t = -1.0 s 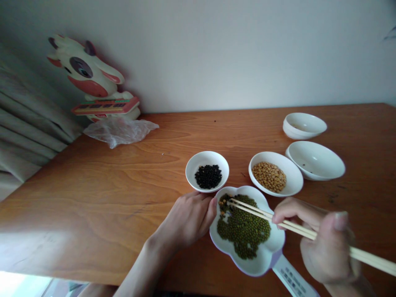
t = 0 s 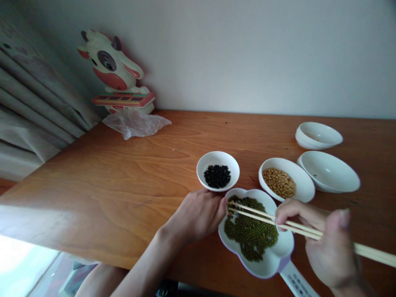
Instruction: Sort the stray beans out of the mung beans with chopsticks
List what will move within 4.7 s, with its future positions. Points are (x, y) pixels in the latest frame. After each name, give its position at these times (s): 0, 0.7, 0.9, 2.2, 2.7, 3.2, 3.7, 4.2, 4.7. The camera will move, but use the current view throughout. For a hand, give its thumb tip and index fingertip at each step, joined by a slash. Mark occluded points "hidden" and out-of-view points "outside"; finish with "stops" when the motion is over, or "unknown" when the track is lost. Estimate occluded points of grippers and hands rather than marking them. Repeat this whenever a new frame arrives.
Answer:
pair of wooden chopsticks: (308, 232) (305, 229) (320, 233) (306, 242) (306, 248) (306, 248) (312, 251) hidden hidden
right hand: (346, 215)/(281, 231) (339, 212)/(276, 229) outside/(305, 238) (309, 219)/(276, 241) (324, 233)/(278, 249) (329, 237)/(278, 248) (330, 230)/(284, 251) unknown

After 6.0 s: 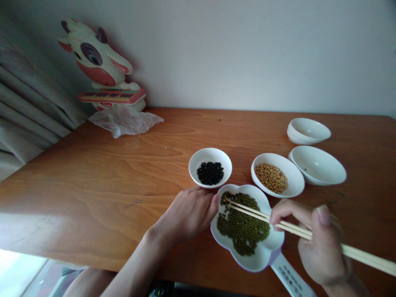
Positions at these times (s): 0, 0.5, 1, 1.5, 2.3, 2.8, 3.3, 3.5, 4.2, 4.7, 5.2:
pair of wooden chopsticks: (302, 233) (304, 232) (311, 211) (309, 232) (296, 228) (371, 225) (334, 247) (314, 240) (300, 232) stops
right hand: (320, 211)/(274, 231) (320, 210)/(273, 232) (356, 188)/(266, 204) (329, 212)/(278, 230) (305, 208)/(268, 228) outside/(343, 222) (358, 224)/(293, 244) (327, 216)/(277, 237) (316, 211)/(271, 233) (318, 210)/(270, 229) (315, 209)/(268, 229)

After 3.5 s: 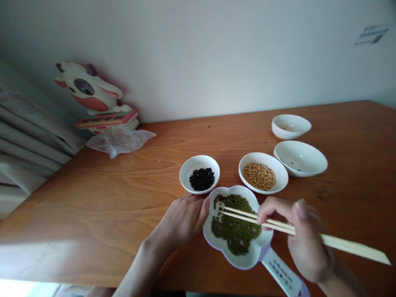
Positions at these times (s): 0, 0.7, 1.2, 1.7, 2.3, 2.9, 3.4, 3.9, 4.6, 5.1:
pair of wooden chopsticks: (291, 229) (280, 224) (283, 221) (280, 221) (281, 222) (280, 222) (280, 223) (281, 220) (283, 217) (282, 217)
right hand: (297, 205)/(262, 232) (289, 202)/(258, 229) (292, 201)/(258, 225) (287, 200)/(256, 226) stops

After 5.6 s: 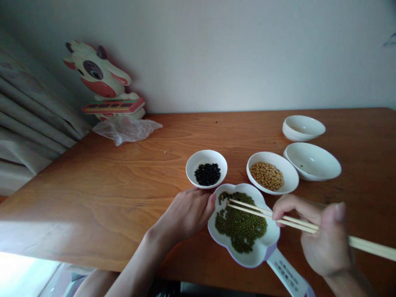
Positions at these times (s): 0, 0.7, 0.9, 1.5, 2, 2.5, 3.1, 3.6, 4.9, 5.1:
pair of wooden chopsticks: (308, 227) (301, 227) (303, 228) (290, 222) (305, 228) (295, 224) (294, 226) (292, 227) (300, 228) (330, 224)
left hand: (214, 197)/(213, 205) (215, 196)/(212, 208) (215, 197)/(213, 207) (215, 197)/(211, 208) (214, 198)/(216, 200) (212, 198)/(217, 198) (214, 198)/(214, 204) (215, 197)/(213, 207) stops
right hand: (340, 206)/(279, 227) (323, 206)/(273, 229) (328, 206)/(273, 229) (302, 203)/(262, 224) (329, 207)/(274, 228) (309, 203)/(266, 224) (307, 208)/(265, 227) (303, 208)/(262, 226) (319, 209)/(269, 228) outside/(312, 227)

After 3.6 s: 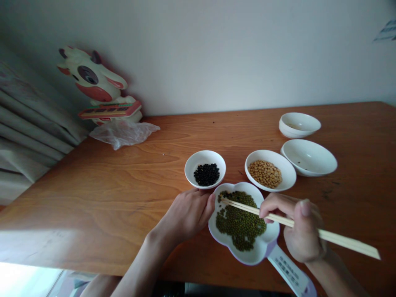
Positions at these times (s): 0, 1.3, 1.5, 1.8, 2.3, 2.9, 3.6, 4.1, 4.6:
pair of wooden chopsticks: (291, 224) (298, 223) (327, 218) (324, 218) (321, 219) (273, 221) (282, 227) (279, 232) (279, 237)
right hand: (300, 204)/(262, 223) (315, 204)/(269, 226) outside/(310, 222) unknown

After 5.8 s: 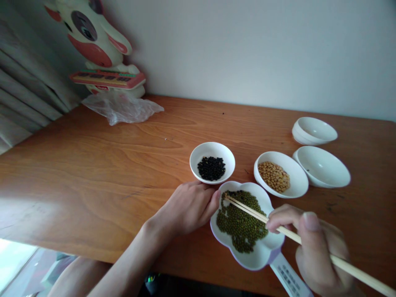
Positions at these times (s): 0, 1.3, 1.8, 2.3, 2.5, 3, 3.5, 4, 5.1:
pair of wooden chopsticks: (295, 237) (298, 240) (302, 240) (348, 211) (336, 227) (296, 235) (300, 238) hidden (309, 244)
right hand: (307, 219)/(274, 232) (322, 231)/(272, 234) (318, 219)/(273, 234) outside/(349, 213) outside/(326, 228) (313, 220)/(267, 230) (320, 222)/(272, 237) unknown

